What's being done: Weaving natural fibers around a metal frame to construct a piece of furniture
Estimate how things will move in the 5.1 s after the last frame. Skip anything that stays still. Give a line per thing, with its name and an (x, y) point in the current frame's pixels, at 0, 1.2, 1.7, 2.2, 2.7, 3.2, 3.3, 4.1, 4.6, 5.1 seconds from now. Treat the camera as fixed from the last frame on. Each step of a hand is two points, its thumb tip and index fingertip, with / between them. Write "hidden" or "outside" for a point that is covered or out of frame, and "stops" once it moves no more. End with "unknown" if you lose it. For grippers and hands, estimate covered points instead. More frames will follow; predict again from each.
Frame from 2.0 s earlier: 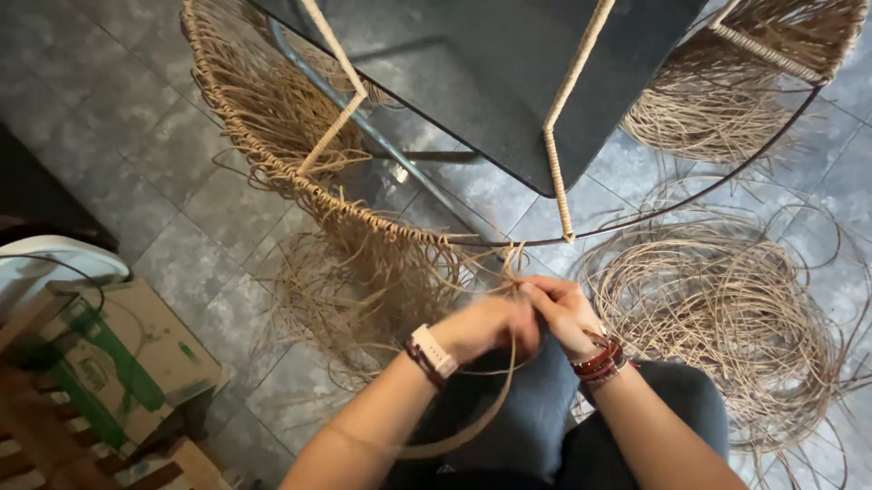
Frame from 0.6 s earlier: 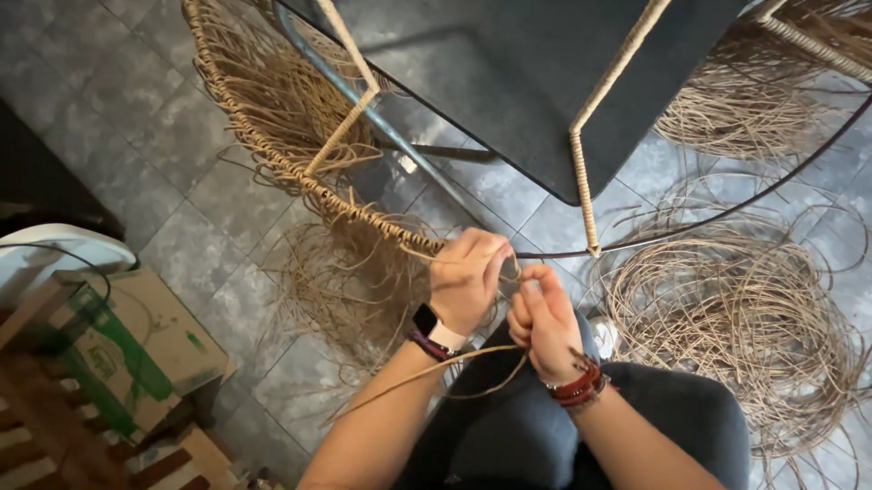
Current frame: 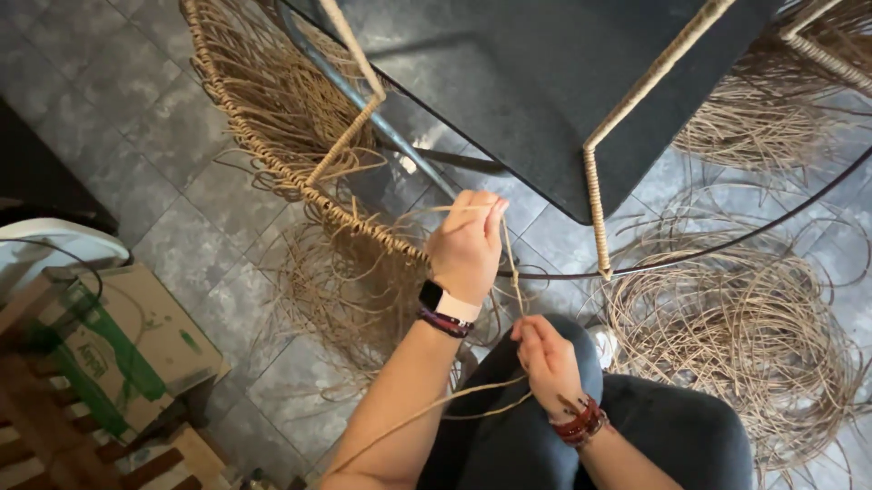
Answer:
tan fiber strand: (515, 275) (471, 285) hidden hidden hidden hidden hidden hidden hidden hidden
tan fiber strand: hidden hidden hidden hidden hidden (748, 355) (763, 366) outside outside outside
left hand: (500, 201)/(500, 205) (471, 319)/(471, 311) (574, 334)/(564, 361) (802, 351)/(801, 357) (721, 319)/(727, 331) (713, 322)/(716, 330) (728, 333)/(730, 338) (867, 467)/outside outside outside
right hand: (527, 327)/(514, 341) (480, 279)/(482, 268) (610, 335)/(613, 304) (770, 379)/(776, 362) (683, 349)/(684, 350) (749, 350)/(746, 358) (755, 361)/(757, 361) outside (823, 484)/(796, 469) outside

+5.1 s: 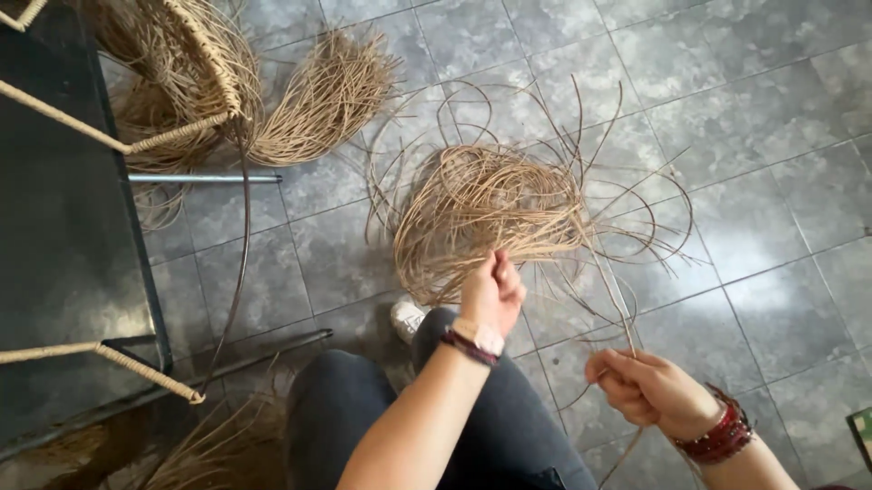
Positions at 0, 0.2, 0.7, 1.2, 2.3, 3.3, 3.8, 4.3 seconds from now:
tan fiber strand: (620, 347) (560, 316) (595, 365) (564, 333) (605, 363) (516, 348) (500, 330) (490, 358)
left hand: (495, 251)/(504, 256) (570, 355)/(580, 362) (490, 246)/(488, 242) (565, 356)/(566, 376) (442, 244)/(454, 247) (492, 287)/(508, 310) (469, 313)/(482, 290) (444, 338)/(481, 318)
right hand: (606, 351)/(591, 383) (565, 300)/(531, 318) (597, 373)/(609, 405) (515, 259)/(496, 267) (611, 368)/(636, 389) (548, 329)/(515, 326) (495, 318)/(511, 350) (479, 371)/(470, 382)

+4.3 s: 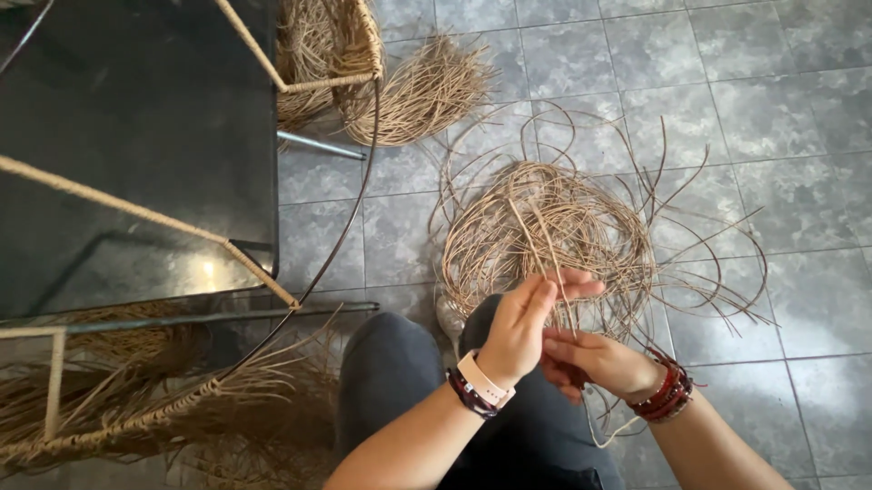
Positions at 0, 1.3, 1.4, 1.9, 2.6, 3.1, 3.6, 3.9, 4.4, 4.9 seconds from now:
tan fiber strand: (572, 327) (471, 349) (450, 368) (384, 434) (331, 403) (331, 408) (329, 399) (310, 400) (266, 338) (324, 333)
left hand: (551, 283)/(584, 278) (355, 390)/(342, 402) (366, 421)/(342, 378) (380, 464)/(362, 390) (272, 470)/(271, 468) (280, 453)/(280, 462) (243, 456)/(240, 465) (230, 469)/(237, 467) (283, 378)/(283, 361) (342, 357)/(347, 354)
right hand: (548, 346)/(535, 356) (611, 336)/(610, 332) (558, 351)/(562, 345) (387, 431)/(409, 414) (403, 370)/(423, 360) (386, 380)/(406, 376) (422, 361)/(439, 361) (405, 350)/(414, 346) (279, 312)/(272, 305) (331, 355)/(325, 334)

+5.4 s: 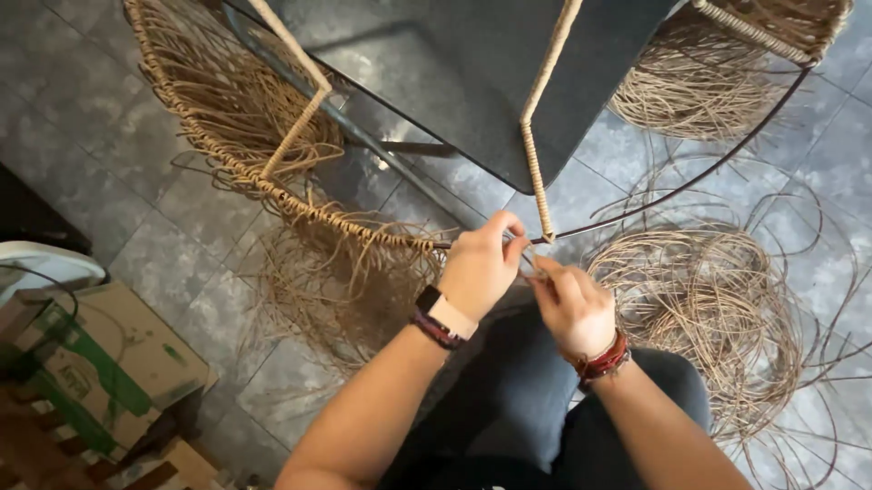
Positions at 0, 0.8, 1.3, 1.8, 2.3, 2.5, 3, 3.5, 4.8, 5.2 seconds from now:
tan fiber strand: (529, 263) (504, 281) (506, 287) (487, 290) (466, 280) (461, 284) (453, 283) (452, 270) (447, 253) (445, 259)
left hand: (525, 240)/(517, 233) (486, 309)/(492, 334) (509, 322)/(527, 335) (483, 394)/(456, 402) (475, 302)/(473, 330) (460, 370)/(444, 382) (467, 348)/(459, 358) (463, 296)/(461, 319) (427, 189)/(417, 201) (417, 192)/(415, 200)
right hand: (534, 279)/(541, 265) (511, 287)/(513, 283) (511, 282)/(508, 279) (495, 282)/(486, 278) (470, 279)/(462, 278) (470, 277)/(460, 276) (459, 277)/(451, 279) (457, 280)/(448, 276) (466, 294)/(460, 307) (466, 307)/(457, 316)

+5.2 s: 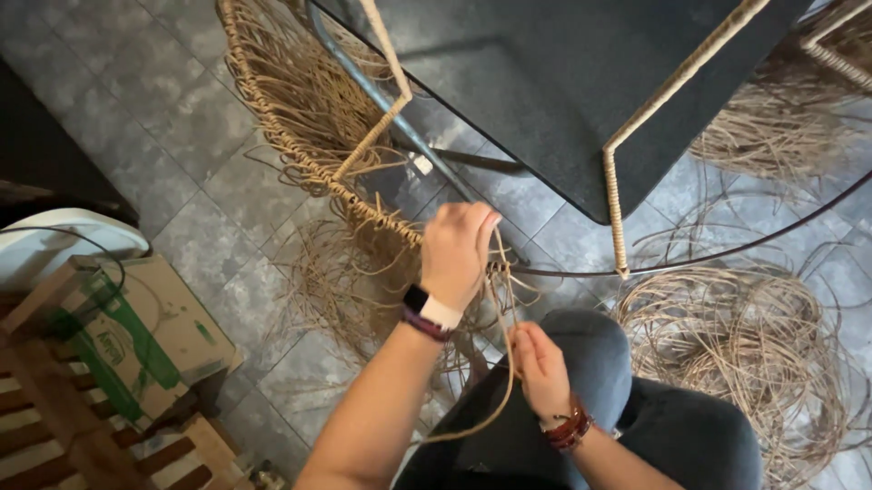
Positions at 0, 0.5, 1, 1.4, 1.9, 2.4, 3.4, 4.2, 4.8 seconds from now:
tan fiber strand: hidden hidden hidden hidden hidden (738, 424) outside outside outside
left hand: (493, 218)/(487, 224) (495, 327)/(500, 342) (473, 336)/(502, 303) (683, 380)/(695, 389) (790, 387)/(788, 391) (768, 418)/(764, 418) outside outside outside
right hand: (518, 335)/(507, 343) (538, 300)/(540, 268) (508, 274)/(505, 263) (679, 369)/(678, 341) (706, 434)/(717, 433) (755, 421)/(728, 416) outside outside outside

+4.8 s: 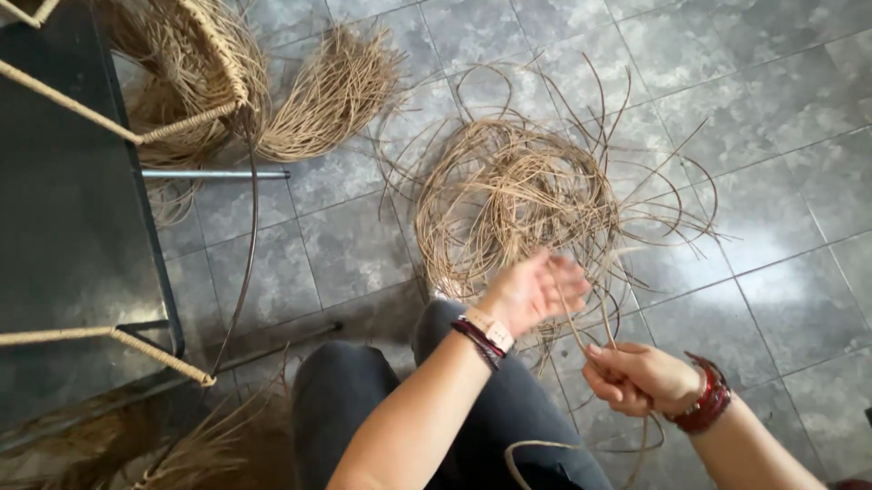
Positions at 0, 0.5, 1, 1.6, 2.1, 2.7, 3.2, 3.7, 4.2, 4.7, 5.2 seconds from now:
tan fiber strand: (583, 343) (589, 322) (605, 359) (566, 343) (542, 303) (518, 340) (467, 363) (420, 385) (400, 422) (359, 485) outside
left hand: (547, 244)/(571, 262) (594, 321)/(603, 336) (485, 230)/(491, 236) (491, 255)/(504, 254) (515, 307)/(520, 333) (524, 364)/(531, 388) (380, 328)/(428, 306) (350, 366)/(398, 381) (373, 457)/(377, 446) outside/(314, 451) outside/(269, 484)
right hand: (591, 345)/(616, 392) (550, 256)/(528, 280) (620, 357)/(618, 399) (576, 347)/(571, 379) (536, 272)/(527, 307) (502, 267)/(475, 288) (476, 350)/(468, 379) (448, 381)/(441, 397) (419, 408)/(429, 409) (367, 469)/(386, 458) outside/(345, 477)

